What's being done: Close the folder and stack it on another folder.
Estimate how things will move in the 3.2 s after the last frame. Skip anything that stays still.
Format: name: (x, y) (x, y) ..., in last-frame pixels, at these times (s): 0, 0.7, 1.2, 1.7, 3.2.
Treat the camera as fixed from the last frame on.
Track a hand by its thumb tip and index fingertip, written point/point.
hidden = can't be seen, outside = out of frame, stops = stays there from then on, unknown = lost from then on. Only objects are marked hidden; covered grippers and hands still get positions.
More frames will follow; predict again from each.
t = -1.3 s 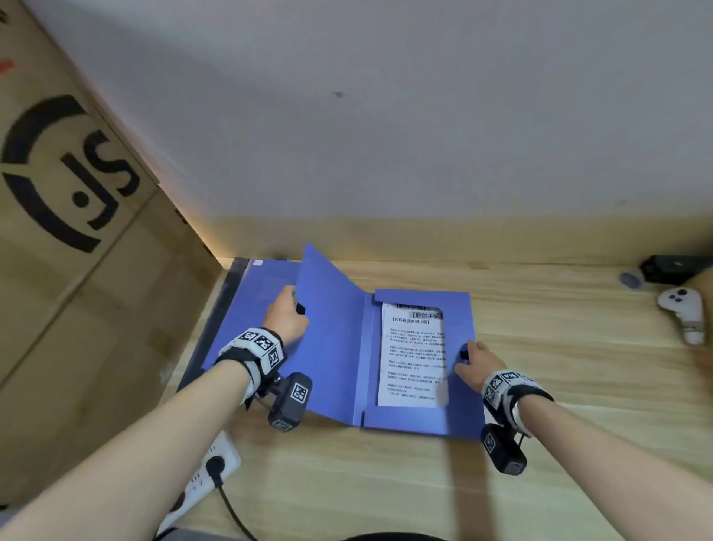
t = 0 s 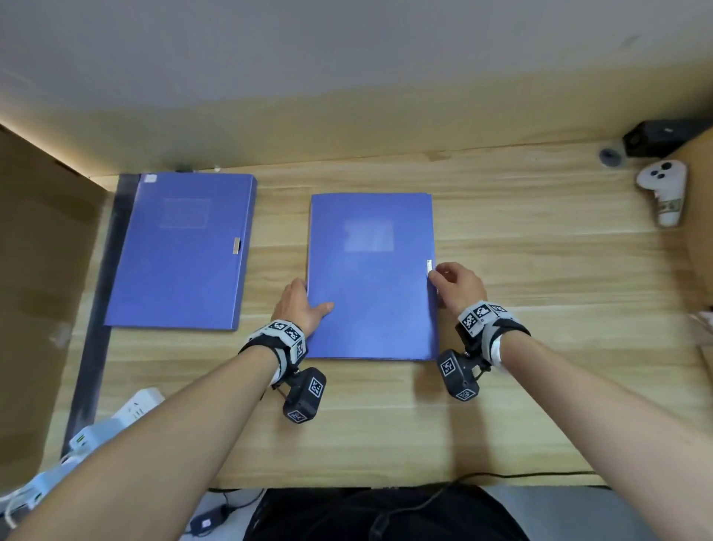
blue folder: (371, 276) (280, 244) (192, 241) (179, 244) (174, 239)
left hand: (331, 303)/(308, 293) (231, 258)/(211, 251) (142, 257)/(129, 247) (133, 260)/(120, 251) (123, 255)/(109, 258)
right hand: (430, 273)/(433, 277) (340, 244)/(351, 250) (248, 248)/(262, 250) (228, 245)/(246, 247) (227, 231)/(231, 236)

